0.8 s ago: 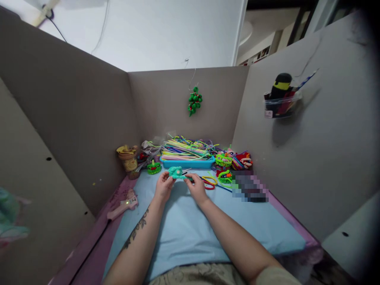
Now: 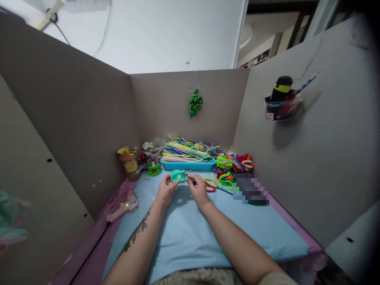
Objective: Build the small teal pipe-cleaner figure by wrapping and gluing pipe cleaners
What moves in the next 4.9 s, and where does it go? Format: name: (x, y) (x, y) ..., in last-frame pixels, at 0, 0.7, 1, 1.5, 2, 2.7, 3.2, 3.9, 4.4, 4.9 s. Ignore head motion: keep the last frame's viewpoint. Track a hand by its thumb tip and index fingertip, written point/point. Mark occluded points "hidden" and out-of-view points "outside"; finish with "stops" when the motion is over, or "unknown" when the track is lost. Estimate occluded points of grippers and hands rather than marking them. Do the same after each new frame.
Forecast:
right hand: (189, 179)/(187, 177) (186, 181)/(186, 180) (186, 181)/(186, 181) (183, 184)/(180, 181) (183, 181)/(184, 182) (183, 181)/(189, 176) (185, 181)/(194, 171) stops

